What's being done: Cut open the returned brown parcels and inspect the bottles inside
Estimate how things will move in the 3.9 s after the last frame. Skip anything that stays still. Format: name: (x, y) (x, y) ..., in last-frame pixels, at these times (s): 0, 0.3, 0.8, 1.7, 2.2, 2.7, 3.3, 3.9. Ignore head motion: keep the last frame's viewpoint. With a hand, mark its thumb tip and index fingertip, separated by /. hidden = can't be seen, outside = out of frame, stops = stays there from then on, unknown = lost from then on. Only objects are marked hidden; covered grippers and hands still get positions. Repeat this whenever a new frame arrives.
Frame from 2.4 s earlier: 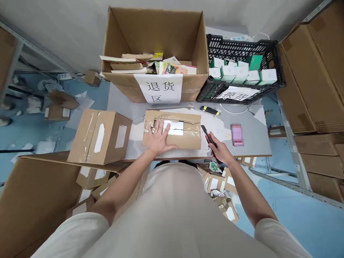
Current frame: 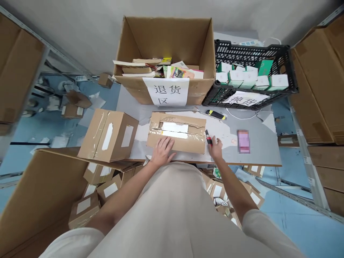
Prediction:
red and black utility knife: (209, 138) (210, 144) (212, 153) stops
left hand: (174, 153)/(173, 141) (175, 154)/(174, 141) (176, 156)/(175, 141) (167, 141)/(162, 122) (154, 127)/(157, 118) (157, 124)/(158, 114) (176, 142)/(176, 143) (163, 151)/(149, 122)
right hand: (212, 143)/(215, 135) (180, 133)/(181, 116) (159, 132)/(155, 118) (192, 132)/(190, 121) (191, 150)/(191, 146) (192, 156)/(194, 158) (181, 139)/(180, 134) (200, 148)/(209, 127)

